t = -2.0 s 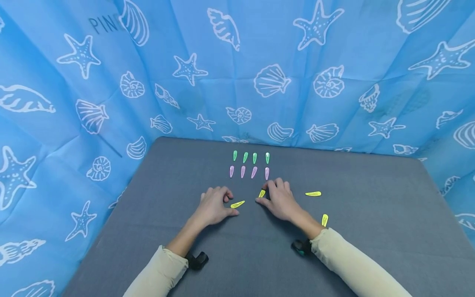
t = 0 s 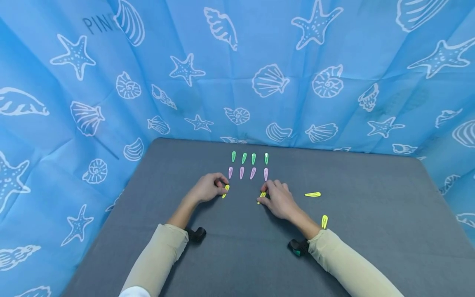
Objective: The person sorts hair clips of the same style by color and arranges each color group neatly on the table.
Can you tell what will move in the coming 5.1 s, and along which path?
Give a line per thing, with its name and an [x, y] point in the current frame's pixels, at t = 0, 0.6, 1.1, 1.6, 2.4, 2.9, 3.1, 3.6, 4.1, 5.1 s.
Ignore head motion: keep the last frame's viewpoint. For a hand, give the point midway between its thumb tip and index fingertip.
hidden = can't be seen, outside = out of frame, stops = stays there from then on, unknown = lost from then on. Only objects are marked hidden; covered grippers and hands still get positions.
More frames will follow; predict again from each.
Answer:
yellow hair clip: [261, 197] [262, 200] [257, 200] [249, 195] [236, 193] stops
right hand: [264, 196] [268, 201] [263, 203] [252, 190] [240, 189] [240, 185] [249, 185] [285, 180] [306, 184] [316, 191]

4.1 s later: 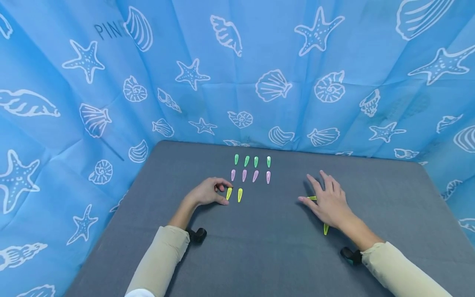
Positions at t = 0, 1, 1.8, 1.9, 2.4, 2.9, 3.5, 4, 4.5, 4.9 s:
yellow hair clip: [313, 198] [310, 195] [271, 195] [267, 195] [253, 194] stops
right hand: [308, 187] [318, 194] [275, 192] [271, 192] [257, 192] [255, 189] [264, 195] [293, 200] [318, 207] [330, 220]

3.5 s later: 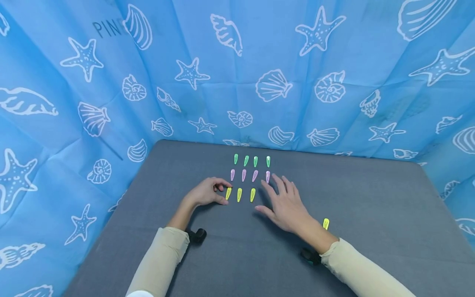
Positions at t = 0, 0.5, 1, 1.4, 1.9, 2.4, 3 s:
yellow hair clip: [326, 224] [326, 224] [326, 224] [326, 224] [322, 223] [298, 213] [270, 198]
right hand: [264, 195] [293, 200] [317, 207] [330, 220] [324, 220] [301, 209] [274, 196]

